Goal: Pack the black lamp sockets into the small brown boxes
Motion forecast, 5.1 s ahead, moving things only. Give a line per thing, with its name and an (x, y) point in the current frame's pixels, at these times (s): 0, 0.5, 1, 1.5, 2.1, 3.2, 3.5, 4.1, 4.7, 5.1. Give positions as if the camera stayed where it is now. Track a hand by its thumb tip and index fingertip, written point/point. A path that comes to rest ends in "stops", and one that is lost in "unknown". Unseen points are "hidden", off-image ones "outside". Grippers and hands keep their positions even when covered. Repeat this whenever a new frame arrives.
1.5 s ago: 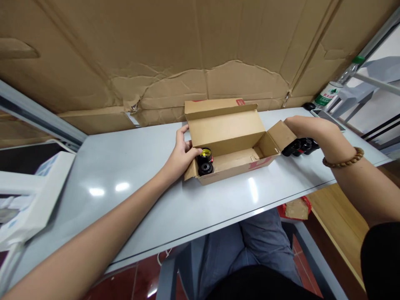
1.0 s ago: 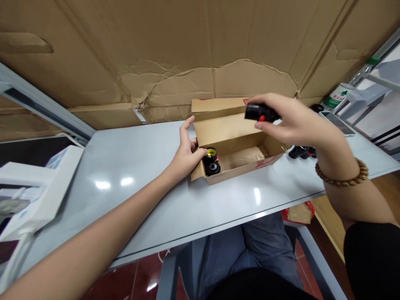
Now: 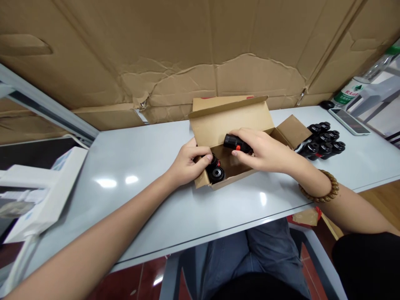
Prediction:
black lamp socket with red button: (238, 144) (237, 146) (237, 146) (236, 145) (236, 147) (236, 147) (236, 147) (236, 147) (238, 150) (234, 152)
left hand: (214, 155)/(206, 166) (213, 156)/(207, 163) (213, 151)/(215, 143) (213, 148)/(211, 133) (213, 147)/(208, 132) (213, 147)/(208, 132) stops
right hand: (234, 152)/(225, 143) (234, 151)/(225, 145) (234, 152)/(226, 146) (233, 148)/(225, 144) (233, 153)/(224, 145) (233, 154)/(225, 148) (233, 150)/(224, 145) (234, 154)/(224, 143) (238, 157)/(232, 143) (237, 158)/(232, 153)

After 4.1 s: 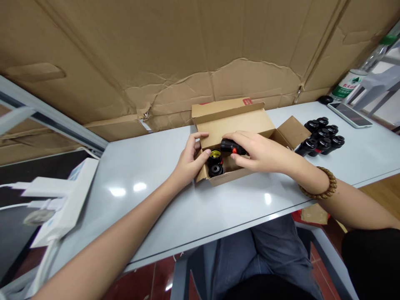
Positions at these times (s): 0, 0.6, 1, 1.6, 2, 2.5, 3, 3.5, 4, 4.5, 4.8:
black lamp socket with red button: (234, 148) (235, 151) (232, 153) (227, 150) (229, 154) (224, 156) stops
black lamp socket with red button: hidden hidden hidden hidden hidden hidden hidden (299, 75) (239, 138) (236, 142) (238, 141)
right hand: (232, 155)/(222, 145) (236, 158)/(230, 144) (236, 158)/(231, 154) (229, 156)/(223, 149) (234, 155)/(224, 152) (253, 131)/(246, 123) (294, 146)/(298, 144) (289, 91)/(290, 79) (235, 150)/(225, 136) (235, 150)/(225, 141) (236, 152)/(226, 141)

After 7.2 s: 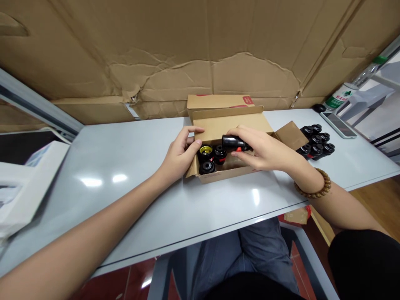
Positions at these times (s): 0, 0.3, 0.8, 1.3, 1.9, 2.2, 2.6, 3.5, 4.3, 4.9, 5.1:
black lamp socket with red button: (236, 143) (234, 138) (236, 140) (236, 140) (237, 142) (236, 141) (239, 148) (225, 166) stops
right hand: (231, 154)/(223, 141) (232, 150)/(222, 134) (232, 153)/(223, 137) (231, 149)/(221, 134) (232, 153)/(223, 139) (231, 150)/(222, 137) (235, 154)/(233, 145) (234, 161)/(231, 162) (302, 131)/(308, 131) unknown

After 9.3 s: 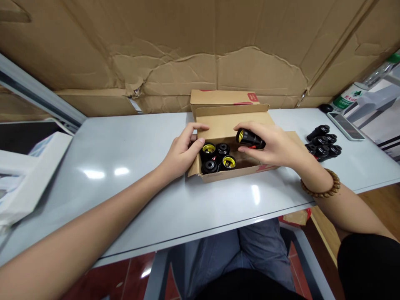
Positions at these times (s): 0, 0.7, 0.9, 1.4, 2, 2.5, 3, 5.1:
black lamp socket with red button: (251, 139) (250, 138) (250, 140) (249, 137) (250, 139) (249, 138) (249, 140) (237, 150)

